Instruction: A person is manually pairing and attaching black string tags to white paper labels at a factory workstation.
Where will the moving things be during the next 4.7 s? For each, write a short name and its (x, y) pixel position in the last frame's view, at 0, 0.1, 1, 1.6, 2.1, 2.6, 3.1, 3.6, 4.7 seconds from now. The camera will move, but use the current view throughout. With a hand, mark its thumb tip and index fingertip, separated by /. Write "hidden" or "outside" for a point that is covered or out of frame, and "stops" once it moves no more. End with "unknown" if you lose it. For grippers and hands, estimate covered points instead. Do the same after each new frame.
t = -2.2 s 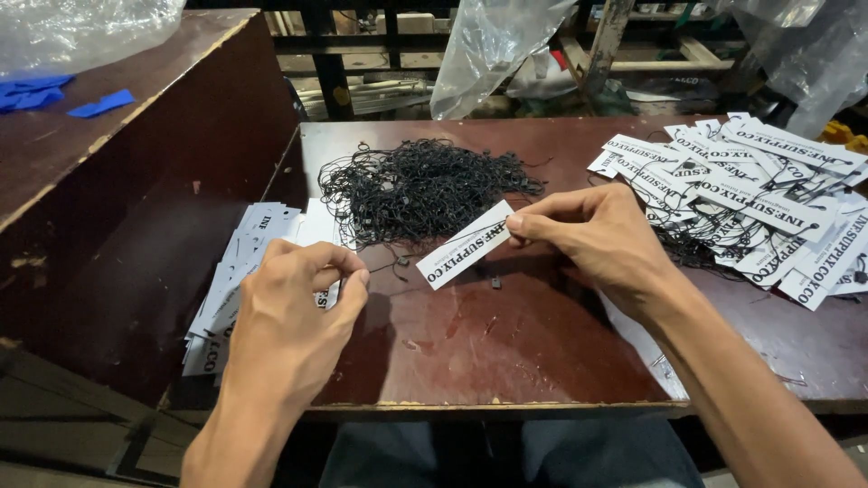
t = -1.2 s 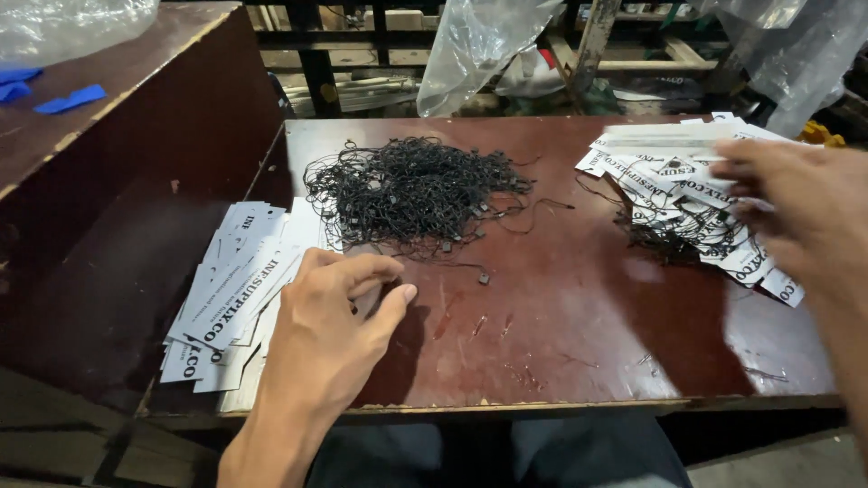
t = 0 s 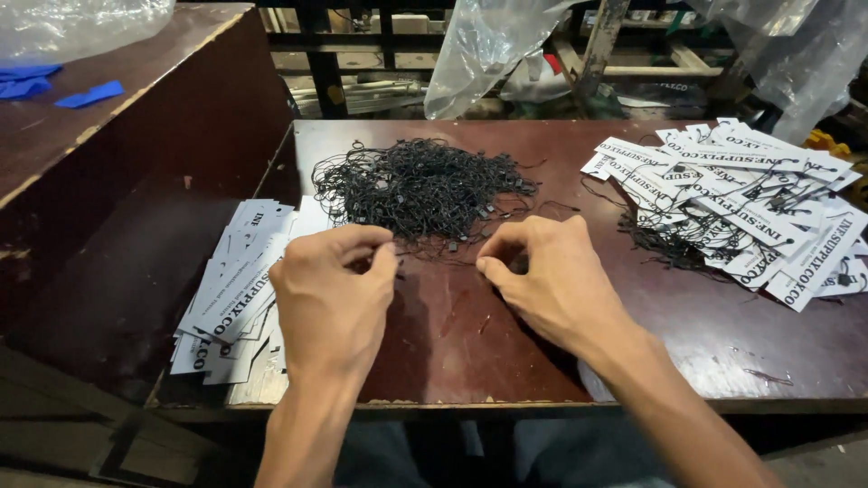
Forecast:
black string tag: (442, 260) (441, 260) (460, 240) (453, 251) (445, 249) (438, 257) (464, 278) (470, 274) (467, 242)
left hand: (381, 251)/(390, 236) (380, 261)/(393, 247) (423, 207)/(419, 195) (459, 259)/(446, 199) (441, 257)/(440, 248) (427, 229)/(406, 200) (342, 257)/(322, 229) (309, 265)/(299, 238) (465, 204)/(464, 227)
right hand: (484, 264)/(477, 263) (484, 269)/(484, 267) (490, 251)/(483, 267) (451, 238)/(448, 235) (448, 249)/(446, 240) (425, 252)/(414, 229) (447, 233)/(437, 231) (457, 237)/(449, 227) (468, 228)/(460, 208)

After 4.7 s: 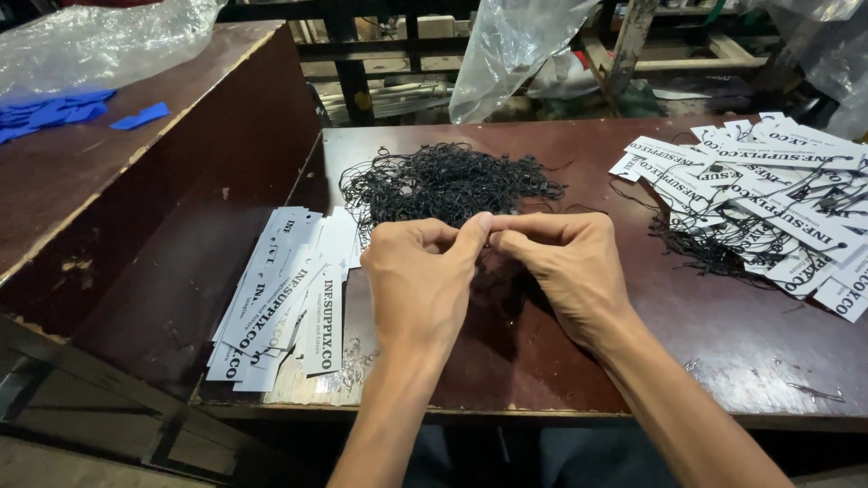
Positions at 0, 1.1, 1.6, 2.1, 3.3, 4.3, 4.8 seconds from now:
white printed paper label: hidden (479, 291) (481, 285) (479, 280) (470, 274) (473, 279) (458, 274)
black string tag: (490, 251) (493, 250) (491, 245) (489, 236) (481, 230) (487, 233) (468, 227)
left hand: (487, 215)/(486, 238) (495, 230)/(491, 236) (501, 216)/(496, 228) (491, 207)/(491, 224) (470, 209)/(487, 225) (473, 236)/(472, 224) (465, 230)/(469, 224)
right hand: (491, 237)/(482, 217) (481, 229)/(489, 216) (476, 218)/(475, 213) (483, 215)/(481, 218) (480, 221)/(480, 223) stops

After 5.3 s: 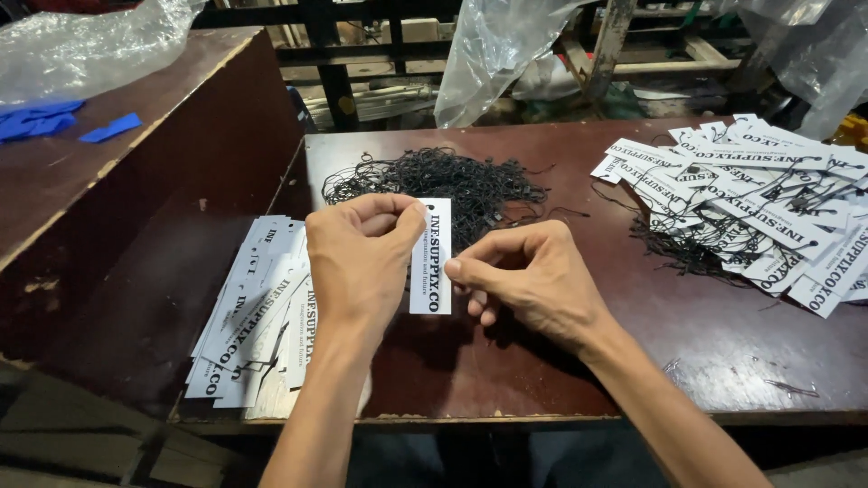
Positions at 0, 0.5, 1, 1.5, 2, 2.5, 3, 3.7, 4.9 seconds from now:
white printed paper label: (431, 256) (444, 245) (449, 229) (454, 214) (479, 189) (523, 170) (677, 164) (644, 196) (644, 196)
black string tag: (429, 210) (437, 219) (441, 238) (447, 241) (476, 228) (510, 211) (665, 191) hidden hidden
left hand: (419, 219)/(429, 213) (423, 239)/(436, 239) (417, 276)/(435, 289) (415, 314)/(433, 333) (449, 343)/(458, 367) (481, 337)/(490, 353) (475, 302)/(477, 316) (452, 296)/(464, 309) (400, 269)/(404, 266)
right hand: (455, 274)/(451, 273) (464, 260)/(460, 264) (464, 238)/(470, 253) (472, 219)/(473, 229) (500, 192)/(503, 211) (524, 200)/(523, 197) (671, 178)/(688, 181) (691, 174)/(703, 158) (462, 269)/(454, 269)

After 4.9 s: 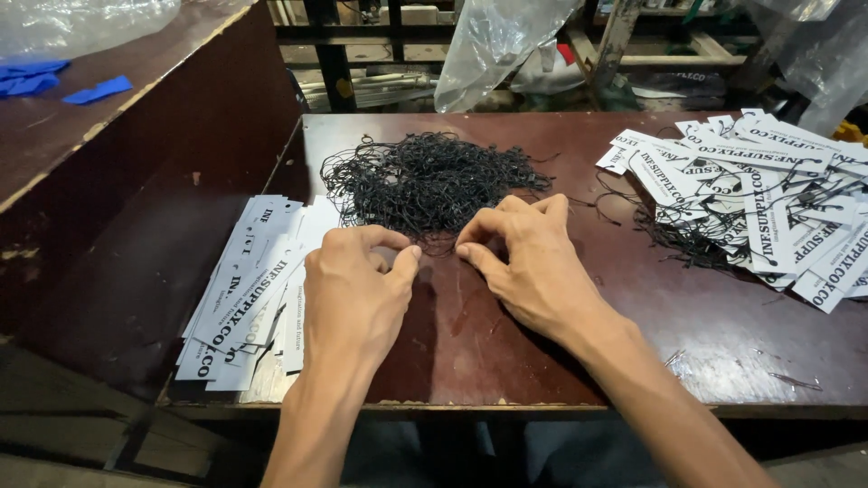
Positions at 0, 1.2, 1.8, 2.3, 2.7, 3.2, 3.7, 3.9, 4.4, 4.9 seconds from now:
white printed paper label: hidden hidden hidden hidden hidden (284, 264) (322, 236) (384, 276) (428, 264) (430, 273)
black string tag: (439, 247) (469, 246) (462, 257) (447, 235) (502, 207) (510, 199) (501, 217) (492, 221) (460, 234) (460, 234)
left hand: (404, 250)/(408, 248) (472, 258)/(488, 260) (447, 256)/(462, 267) (456, 243)/(472, 241) (409, 265)/(421, 272) (310, 266)/(268, 235) (346, 224)/(326, 202) (417, 212)/(399, 194) (447, 201)/(443, 194) (457, 212)/(451, 197)
right hand: (468, 253)/(460, 253) (455, 197)/(434, 232) (479, 231)/(469, 255) (458, 216)/(441, 220) (504, 182)/(491, 186) (514, 180)/(498, 181) (497, 194)/(486, 184) (485, 202)/(475, 196) (461, 226)/(454, 222) (457, 226)/(446, 229)

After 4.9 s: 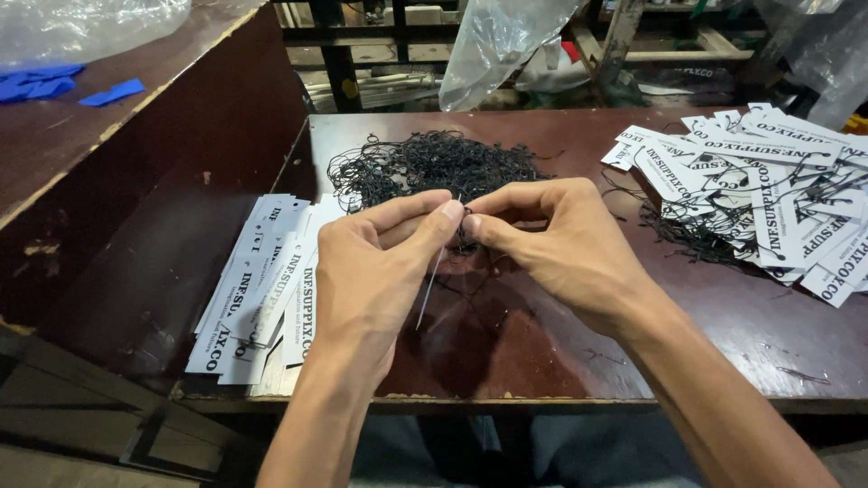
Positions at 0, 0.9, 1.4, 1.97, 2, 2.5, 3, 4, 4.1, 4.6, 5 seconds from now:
white printed paper label: (435, 268) (436, 277) (438, 280) (463, 244) (464, 243) (498, 205) (521, 205) (676, 136) (708, 136) hidden hidden
black string tag: (465, 230) (466, 243) (469, 256) (467, 215) (467, 215) (487, 202) (505, 207) (676, 141) (708, 140) hidden hidden
left hand: (461, 208)/(455, 194) (465, 220)/(467, 215) (459, 223)/(463, 214) (441, 231)/(455, 236) (438, 233)/(454, 238) (411, 245)/(425, 248) (398, 256)/(409, 259) (446, 289)/(455, 292) (444, 290)/(453, 293) (441, 283)/(447, 288) (421, 258)/(432, 270)
right hand: (462, 222)/(451, 225) (463, 223)/(448, 234) (459, 223)/(442, 239) (490, 204)/(474, 209) (493, 201)/(478, 207) (543, 176)/(532, 172) (558, 175)/(562, 178) (729, 146)/(733, 147) (753, 141)/(754, 147) (715, 166)/(714, 155) (579, 196)/(580, 196)

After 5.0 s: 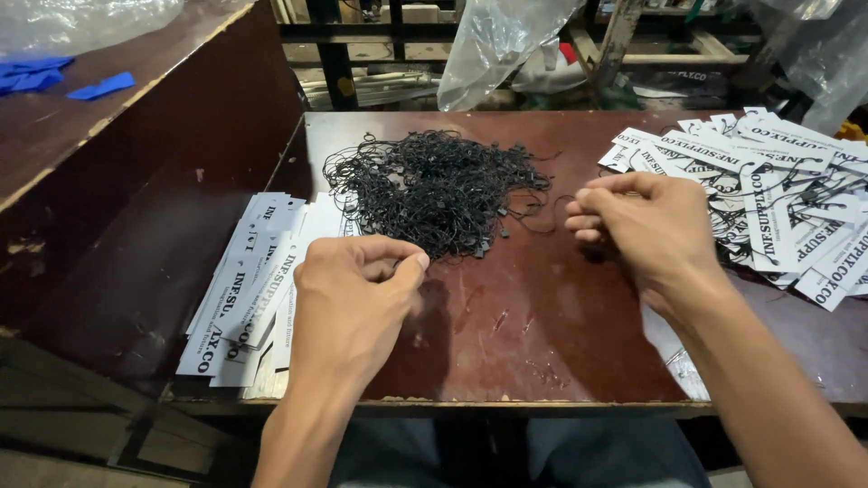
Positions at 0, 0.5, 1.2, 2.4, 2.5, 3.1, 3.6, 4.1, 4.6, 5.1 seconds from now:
black string tag: hidden (461, 238) (477, 230) (450, 257) (461, 255) (476, 257) (497, 242) (456, 301) (497, 248) (476, 259)
left hand: (418, 259)/(429, 272) (427, 277)/(441, 275) (454, 264)/(467, 258) (425, 212)/(444, 264) (462, 218)/(476, 279) (472, 282)/(489, 292) (478, 305)/(496, 331) (443, 267)/(461, 280) (481, 278)/(492, 307) (446, 278)/(445, 281)
right hand: (577, 198)/(579, 198) (460, 237)/(468, 222) (485, 215)/(477, 206) (461, 255)/(474, 245) (450, 266)/(464, 256) (480, 207)/(463, 213) (528, 148)/(522, 154) (505, 231)/(490, 261) (503, 191)/(479, 205) (551, 166)/(521, 176)

